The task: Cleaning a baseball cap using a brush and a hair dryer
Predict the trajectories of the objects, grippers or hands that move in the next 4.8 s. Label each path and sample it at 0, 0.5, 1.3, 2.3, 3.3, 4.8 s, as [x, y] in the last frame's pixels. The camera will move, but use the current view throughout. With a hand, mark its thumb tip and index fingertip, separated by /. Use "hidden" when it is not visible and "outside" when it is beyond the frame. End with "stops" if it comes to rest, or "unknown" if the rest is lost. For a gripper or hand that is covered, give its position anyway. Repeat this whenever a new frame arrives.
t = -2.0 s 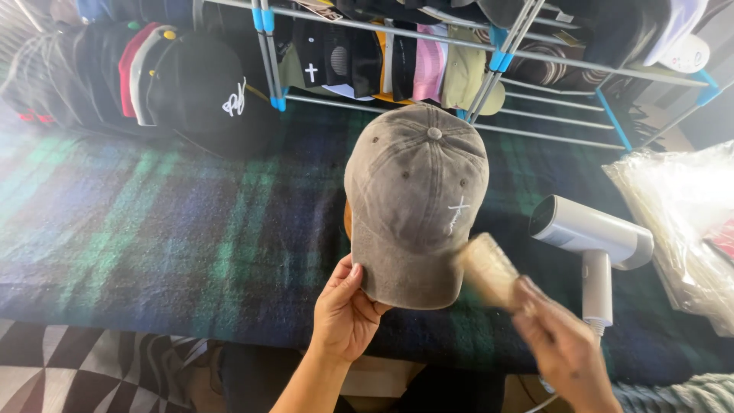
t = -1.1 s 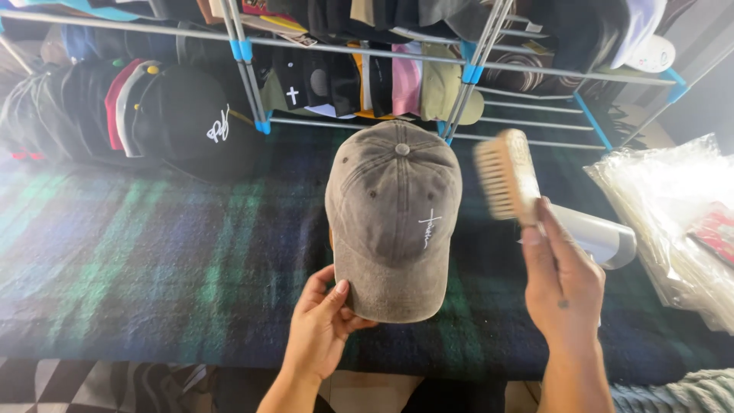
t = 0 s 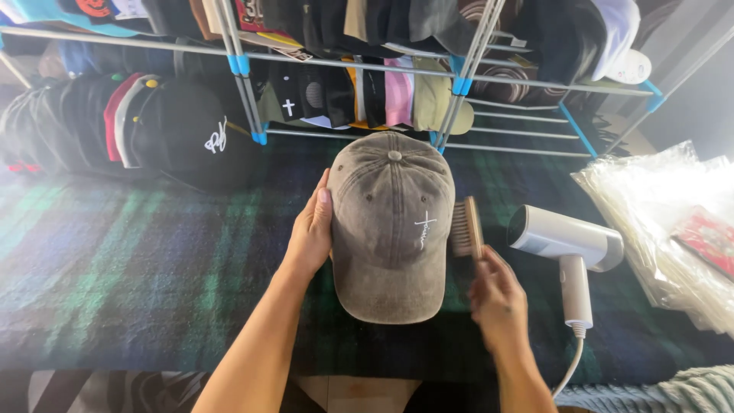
wooden brush: [470, 237] [463, 185] [463, 201] [456, 157] [465, 185] [422, 316]
left hand: [323, 190]/[327, 167] [323, 184]/[336, 168] [324, 188]/[338, 174] [323, 192]/[336, 179] [305, 259]/[328, 261] [338, 278]/[347, 279]
right hand: [482, 264]/[483, 247] [484, 185]/[478, 178] [478, 237]/[474, 218] [483, 163]/[477, 155] [481, 233]/[484, 205] [463, 349]/[455, 331]

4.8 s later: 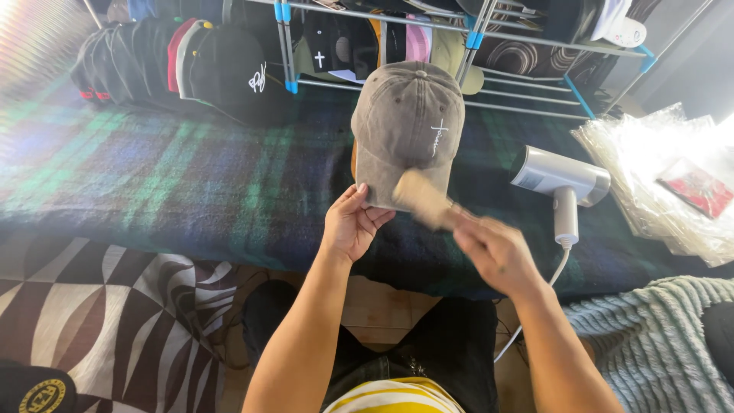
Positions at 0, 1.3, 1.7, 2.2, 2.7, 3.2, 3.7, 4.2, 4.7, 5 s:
gray baseball cap with white embroidery: [406, 134] [407, 136] [408, 137] [407, 135] [406, 138] [416, 153] [414, 176] stops
wooden brush: [431, 205] [472, 129] [474, 87] [472, 134] [482, 114] [504, 117] [524, 102] [488, 116] [447, 104] [487, 113]
left hand: [362, 186]/[369, 188] [366, 185]/[370, 189] [365, 185]/[370, 189] [366, 188]/[365, 191] [352, 127]/[356, 127] [355, 138]/[354, 133] [353, 116]/[344, 110] [358, 111]/[377, 124] [378, 149]/[359, 123] [375, 157]/[360, 130]
right hand: [464, 230]/[457, 217] [485, 125]/[483, 125] [489, 93]/[482, 98] [483, 142]/[473, 150] [465, 127]/[452, 135] [480, 134]/[466, 142] [490, 132]/[482, 127] [473, 143]/[462, 145] [474, 116]/[468, 115] [510, 109]/[505, 122]

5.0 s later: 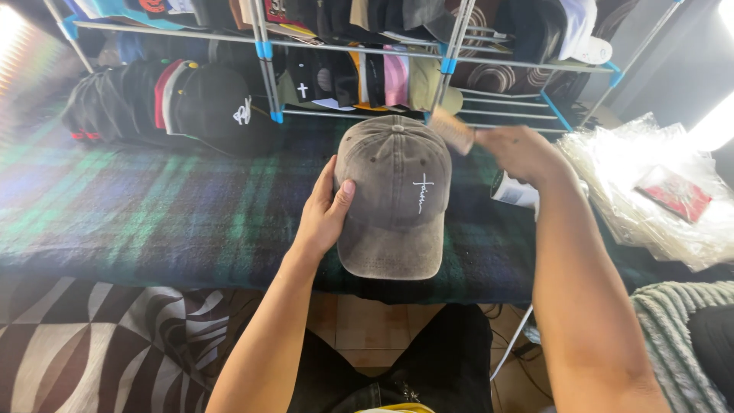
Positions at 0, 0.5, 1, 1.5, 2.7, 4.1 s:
wooden brush: [459, 133] [471, 148] [467, 159] [485, 120] [520, 214] [301, 172]
left hand: [351, 181]/[337, 155] [349, 181]/[335, 158] [344, 186]/[331, 164] [342, 200]/[324, 185] [341, 255]/[340, 238] [295, 181]/[303, 181]
right hand: [479, 129]/[477, 141] [483, 164]/[479, 164] [484, 194]/[482, 174] [493, 149]/[492, 137] [526, 251]/[535, 231] [439, 129]/[431, 130]

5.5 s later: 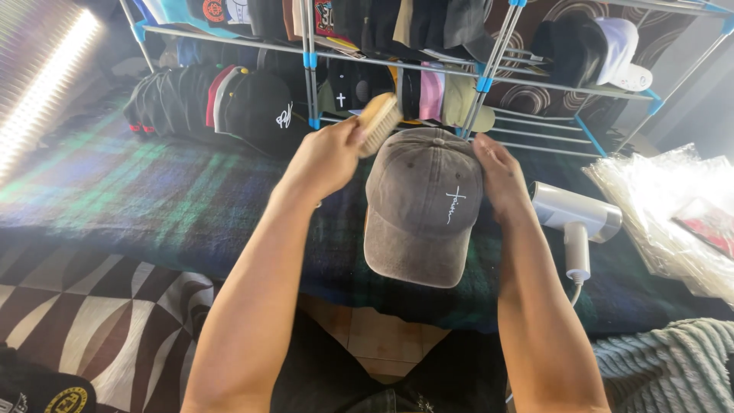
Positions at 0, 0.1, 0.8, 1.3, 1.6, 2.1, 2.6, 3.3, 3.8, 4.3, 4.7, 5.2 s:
wooden brush: [373, 127] [403, 126] [356, 218] [337, 215] [424, 186] [423, 136] [351, 210] [430, 133] [334, 191] [317, 213] [346, 233] [393, 280]
left hand: [361, 134]/[362, 126] [382, 133]/[385, 125] [374, 225]/[345, 210] [360, 222]/[325, 208] [419, 217]/[394, 175] [416, 159]/[407, 132] [346, 205]/[347, 211] [412, 147]/[414, 142] [333, 198]/[331, 196] [330, 229]/[305, 213] [361, 252]/[348, 243] [322, 273]/[390, 263]
right hand: [478, 139]/[478, 136] [461, 130]/[458, 130] [483, 148]/[467, 142] [488, 140]/[475, 134] [451, 135]/[442, 132] [459, 139]/[456, 124] [461, 146]/[450, 133] [462, 142]/[452, 130] [465, 153]/[455, 142] [454, 153]/[460, 139] [400, 291]/[381, 241] [442, 294]/[415, 269]

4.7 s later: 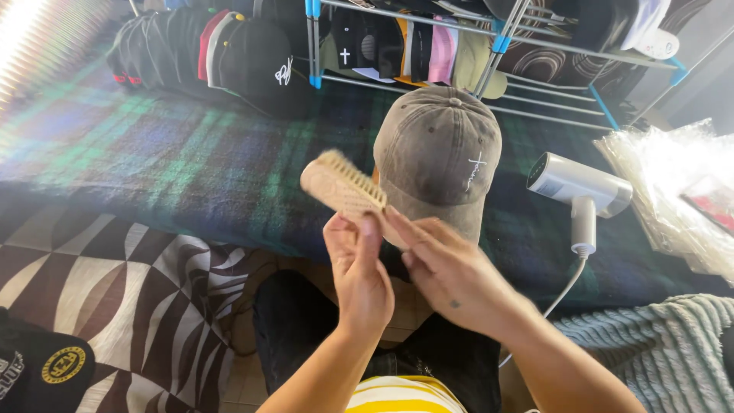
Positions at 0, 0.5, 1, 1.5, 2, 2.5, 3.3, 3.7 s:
wooden brush: [354, 197] [400, 248] [447, 270] [501, 244] [546, 113] [507, 107] [515, 178] [521, 187]
left hand: [370, 218]/[355, 208] [326, 238]/[397, 230] [346, 229]/[400, 217] [388, 234]/[392, 225] [404, 238]/[405, 228] [406, 236]/[407, 226] [404, 235]/[407, 224] [403, 235]/[405, 231]
right hand: [410, 259]/[393, 206] [452, 263]/[424, 237] [496, 286]/[469, 261] [523, 278]/[519, 254] [533, 165]/[539, 147] [520, 144]/[519, 130] [521, 201]/[511, 185] [518, 221]/[521, 201]

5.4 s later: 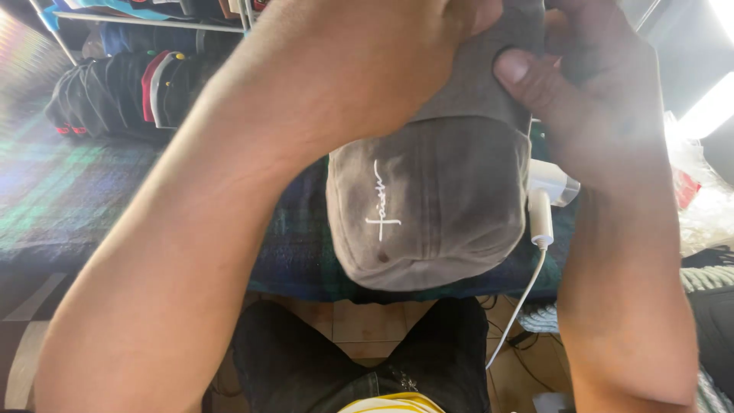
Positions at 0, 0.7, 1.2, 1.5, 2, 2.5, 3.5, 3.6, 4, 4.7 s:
gray baseball cap with white embroidery: [431, 161] [397, 139] [386, 149] [385, 150] [385, 155] [382, 162] stops
wooden brush: hidden hidden hidden hidden [468, 211] [468, 211] [461, 182] [479, 193] [476, 179] [253, 243]
left hand: [431, 11]/[421, 38] [360, 88]/[361, 72] [336, 115]/[340, 115] [316, 119]/[324, 123] [358, 202]/[345, 178] [372, 225]/[370, 219] [326, 185]/[296, 157] [350, 209]/[322, 179] [376, 238]/[379, 222] [382, 254]/[377, 236]
right hand: [508, 57]/outside [438, 83]/[441, 81] [431, 105]/[424, 112] [456, 119]/[439, 121] [453, 181]/[457, 163] [420, 220]/[418, 214] [467, 180]/[472, 175] [490, 212]/[503, 213] [496, 204]/[507, 202] [393, 255]/[379, 241]

